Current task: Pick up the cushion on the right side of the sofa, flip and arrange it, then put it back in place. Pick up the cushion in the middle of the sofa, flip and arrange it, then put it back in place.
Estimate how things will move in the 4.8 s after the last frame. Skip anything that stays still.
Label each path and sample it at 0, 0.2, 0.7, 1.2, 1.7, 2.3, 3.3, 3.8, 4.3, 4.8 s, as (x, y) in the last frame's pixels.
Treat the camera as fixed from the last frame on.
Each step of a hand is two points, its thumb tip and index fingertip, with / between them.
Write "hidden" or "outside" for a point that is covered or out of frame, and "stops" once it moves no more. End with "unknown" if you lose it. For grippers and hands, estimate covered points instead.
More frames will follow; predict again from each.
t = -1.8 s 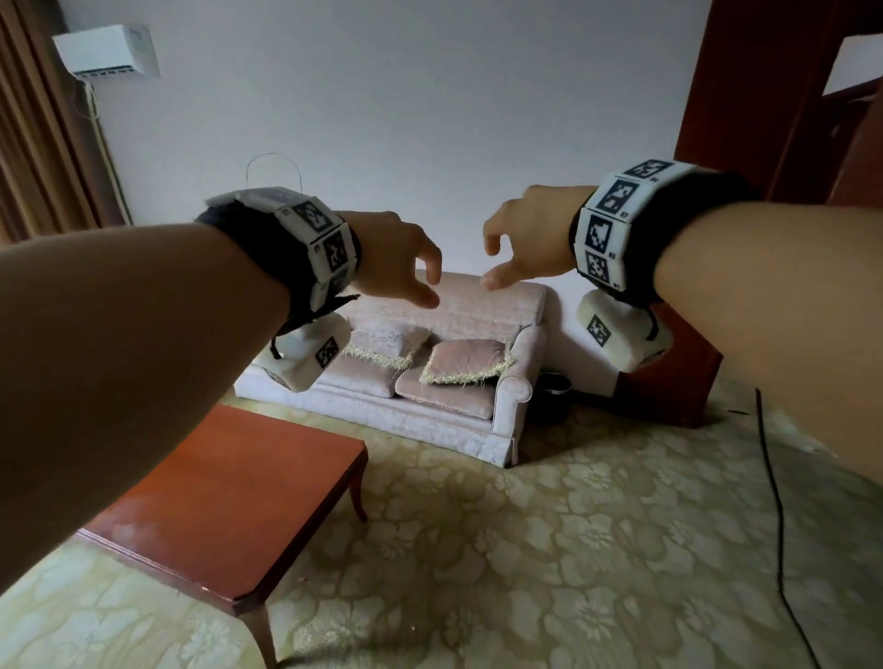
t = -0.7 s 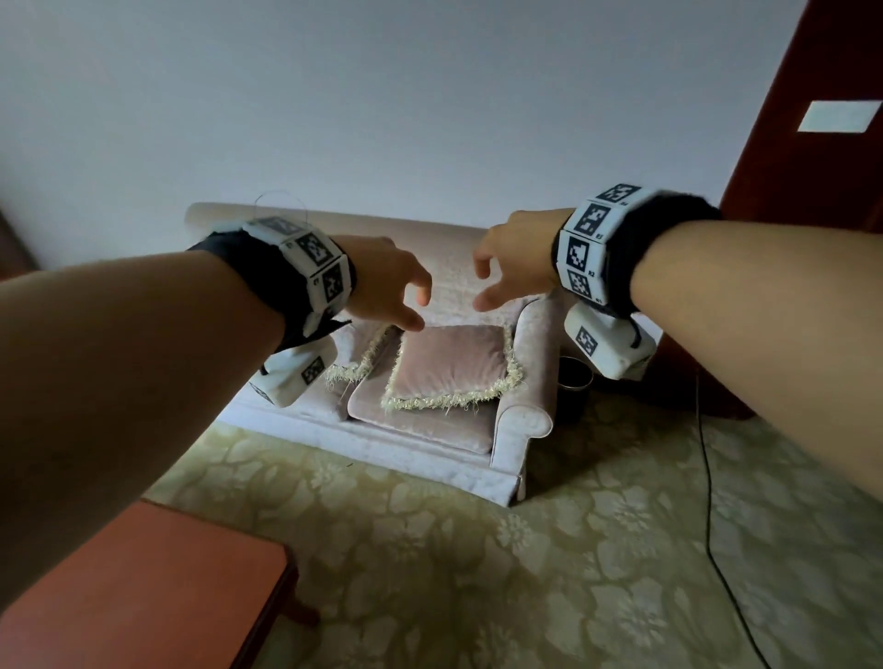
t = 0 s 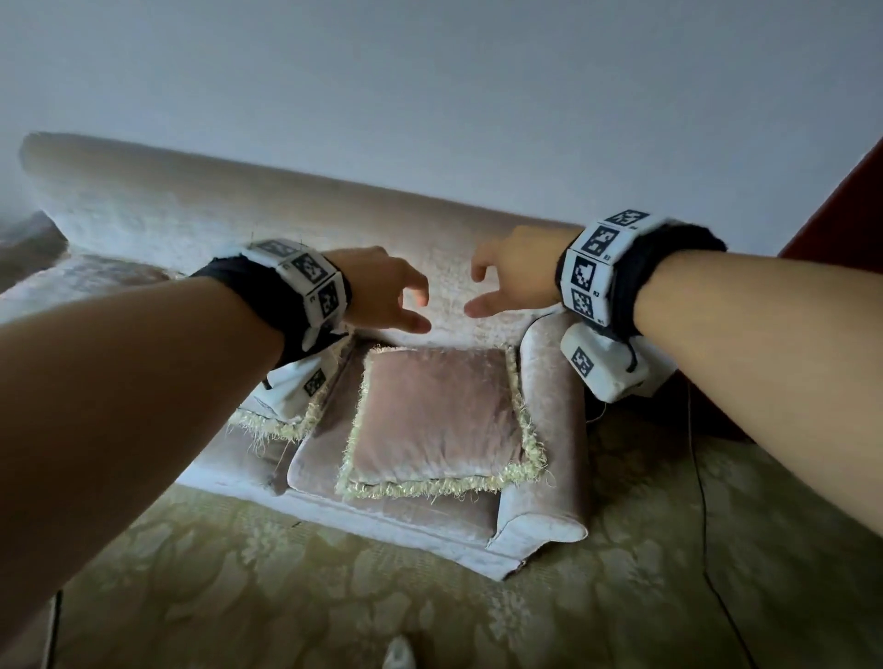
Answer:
pink fringed velvet cushion: (437, 418) (437, 418) (437, 418) (437, 418) (439, 412) (445, 323) (456, 315) (376, 320) stops
left hand: (435, 324)/(429, 302) (427, 285)/(419, 277) (419, 293)/(408, 295) (405, 373)/(393, 363) (410, 382)/(388, 363) (410, 324)/(384, 300) (411, 313)/(397, 292) (350, 290)/(350, 282) (241, 225)/(247, 216) (142, 189)/(154, 182)
right hand: (465, 305)/(481, 275) (447, 276)/(461, 255) (453, 299)/(466, 292) (466, 372)/(482, 359) (466, 380)/(489, 366) (471, 327)/(502, 307) (478, 316)/(501, 308) (391, 281)/(398, 277) (282, 219)/(288, 209) (195, 189)/(210, 181)

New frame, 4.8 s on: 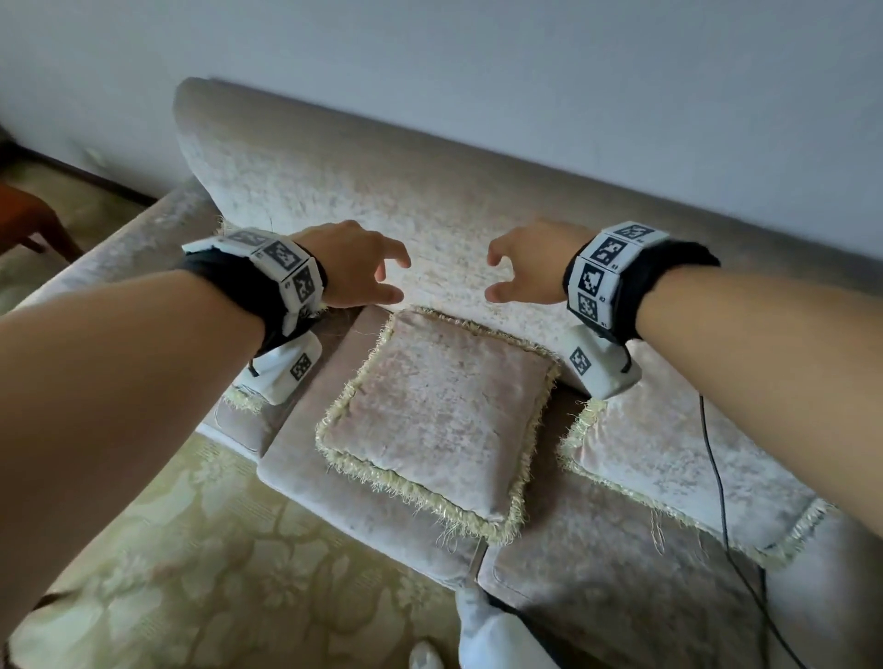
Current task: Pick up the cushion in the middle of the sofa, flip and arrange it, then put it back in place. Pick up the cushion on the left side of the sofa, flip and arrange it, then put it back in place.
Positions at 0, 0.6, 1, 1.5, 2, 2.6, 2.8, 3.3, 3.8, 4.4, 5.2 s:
pale mauve fringed velvet cushion: (441, 414) (441, 414) (441, 414) (444, 421) (466, 337) (484, 303) (481, 312) (376, 322) stops
left hand: (407, 292)/(411, 264) (424, 315)/(425, 302) (416, 358)/(409, 334) (419, 363)/(410, 335) (414, 317)/(397, 273) (426, 294)/(403, 258) (425, 298)/(407, 256) (378, 273)/(379, 264) (213, 218)/(224, 203) (42, 191)/(67, 179) (178, 223)/(190, 219)
right hand: (484, 289)/(491, 258) (476, 312)/(490, 302) (487, 376)/(513, 365) (491, 379)/(524, 371) (494, 320)/(541, 308) (492, 311)/(544, 296) (489, 310)/(540, 296) (437, 256)/(457, 251) (278, 217)/(301, 201) (111, 180)/(148, 165) (228, 236)/(266, 246)

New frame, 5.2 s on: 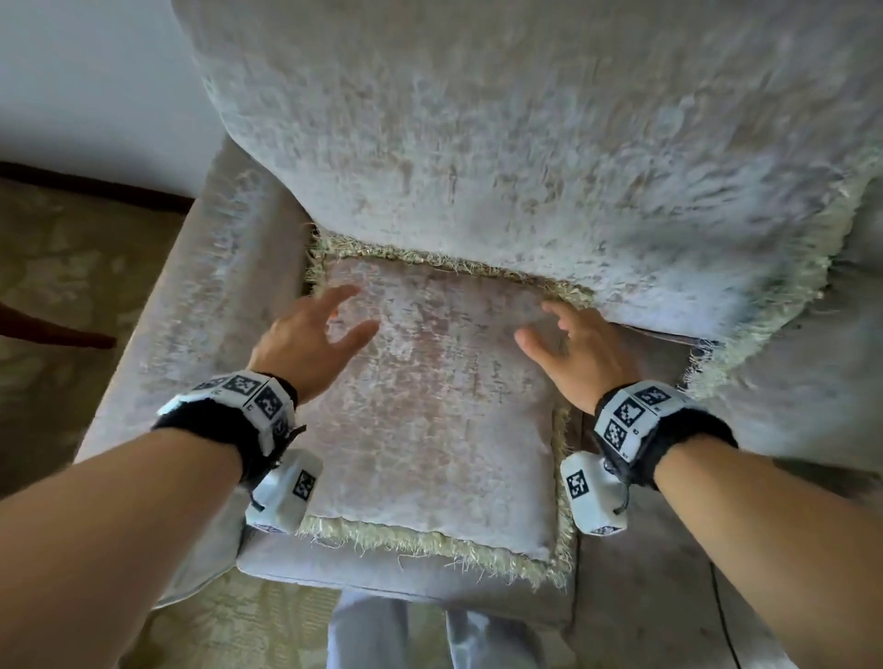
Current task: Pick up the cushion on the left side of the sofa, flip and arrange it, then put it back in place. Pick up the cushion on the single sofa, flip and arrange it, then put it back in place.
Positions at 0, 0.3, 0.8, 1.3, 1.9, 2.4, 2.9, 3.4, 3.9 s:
mottled pink fringed velvet cushion: (435, 407) (435, 407) (428, 390) (433, 324) (461, 227) (449, 225) (449, 225) hidden hidden
left hand: (380, 319)/(362, 286) (375, 352)/(346, 308) (380, 357)/(348, 309) (359, 333)/(311, 270) (388, 278)/(325, 214) (336, 250)/(316, 227) unknown
right hand: (518, 328)/(540, 308) (500, 369)/(541, 332) (494, 365)/(529, 333) (520, 338)/(570, 291) (532, 296)/(601, 250) (478, 258)/(504, 234) outside unknown

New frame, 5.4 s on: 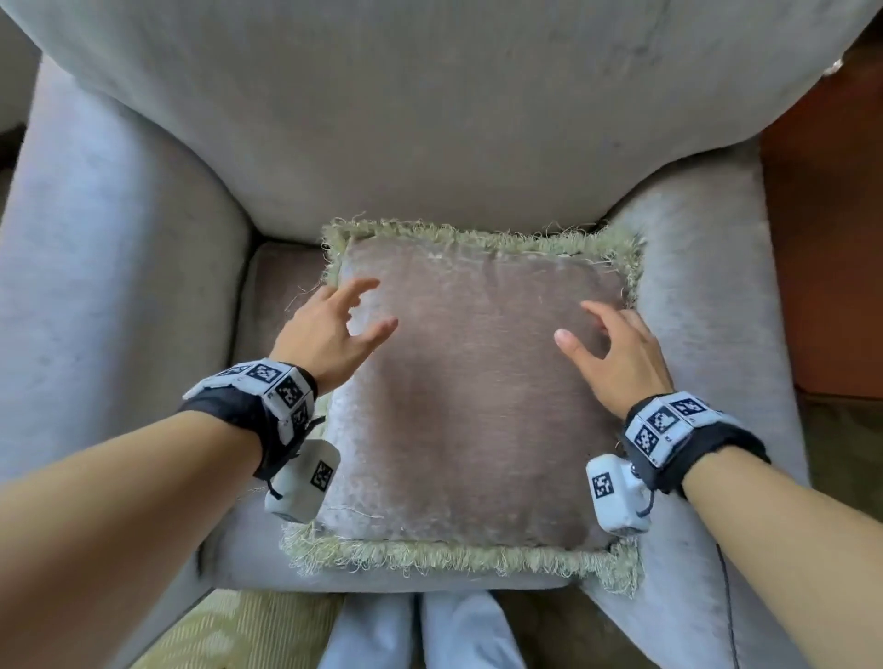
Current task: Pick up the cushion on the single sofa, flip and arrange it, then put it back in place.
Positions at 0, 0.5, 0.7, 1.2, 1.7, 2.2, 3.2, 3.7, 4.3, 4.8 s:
dusty pink green-fringed cushion: (472, 393) (473, 388) (472, 386) (452, 306) (440, 163) (439, 167) (440, 208) stops
left hand: (395, 318)/(381, 283) (407, 348)/(366, 298) (409, 345)/(367, 296) (357, 329)/(283, 243) (349, 214)/(249, 125) (338, 204)/(257, 132) unknown
right hand: (561, 333)/(582, 303) (549, 349)/(601, 309) (553, 351)/(597, 311) (556, 318)/(625, 252) (552, 200)/(641, 147) (547, 205)/(627, 150) unknown

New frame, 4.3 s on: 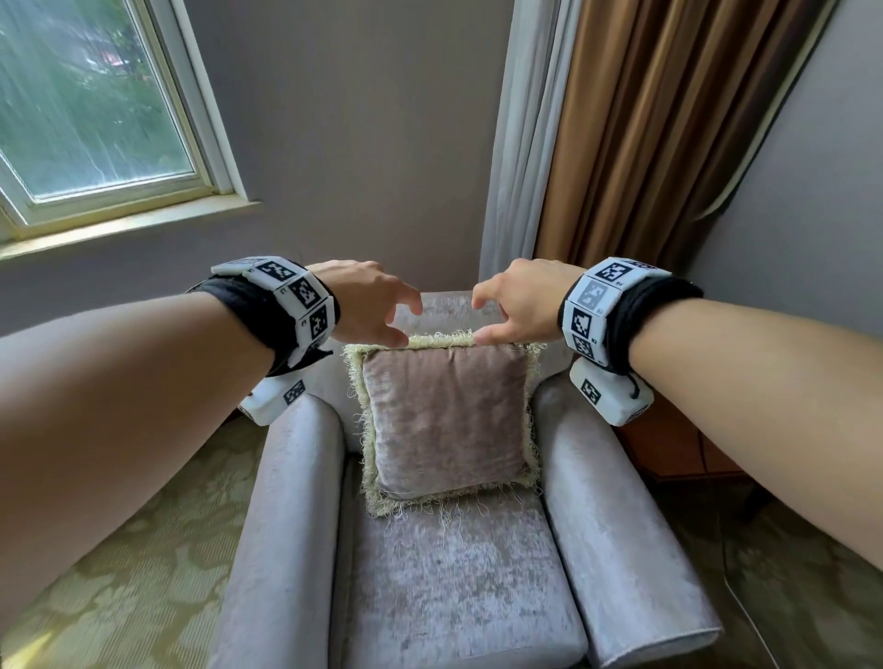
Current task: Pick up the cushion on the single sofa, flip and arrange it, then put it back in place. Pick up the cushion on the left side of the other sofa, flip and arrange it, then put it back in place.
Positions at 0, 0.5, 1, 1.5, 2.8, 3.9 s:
dusty pink green-fringed cushion: (447, 419) (447, 419) (447, 419) (446, 399) (434, 388) (618, 388)
left hand: (415, 338)/(425, 307) (435, 352)/(433, 330) (414, 412)/(391, 386) (412, 425)/(379, 398) (397, 432)/(386, 448) outside
right hand: (469, 335)/(474, 304) (485, 344)/(486, 330) (496, 406)/(506, 377) (486, 408)/(511, 384) (464, 384)/(467, 354) outside

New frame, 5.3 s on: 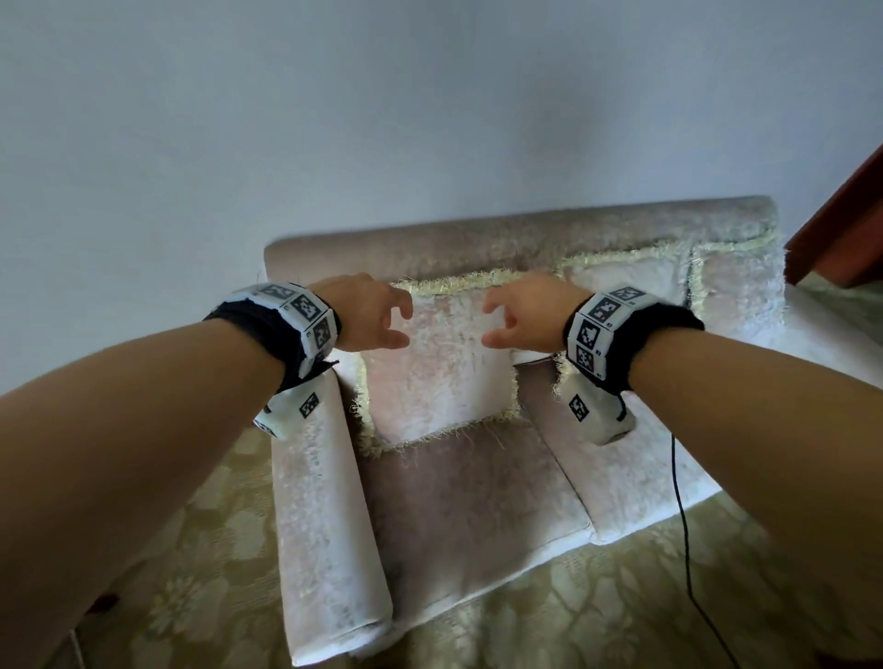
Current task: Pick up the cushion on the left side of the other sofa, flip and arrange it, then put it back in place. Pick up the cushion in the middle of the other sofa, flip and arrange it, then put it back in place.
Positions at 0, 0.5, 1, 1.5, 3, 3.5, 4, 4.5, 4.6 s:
mottled pink fringed velvet cushion: (439, 361) (439, 361) (439, 361) (438, 340) (424, 342) (439, 364) stops
left hand: (412, 338)/(410, 317) (457, 305)/(445, 287) (442, 351)/(422, 330) (419, 356)/(377, 337) (406, 343)/(393, 349) (521, 280)/(508, 274) (673, 305)/(658, 287) (802, 269)/(782, 254) (831, 258)/(810, 244)
right hand: (482, 336)/(489, 312) (492, 300)/(491, 285) (491, 335)/(487, 311) (480, 339)/(498, 311) (473, 305)/(475, 294) (556, 285)/(547, 275) (723, 299)/(704, 276) (869, 264)/(843, 240) outside/(870, 231)

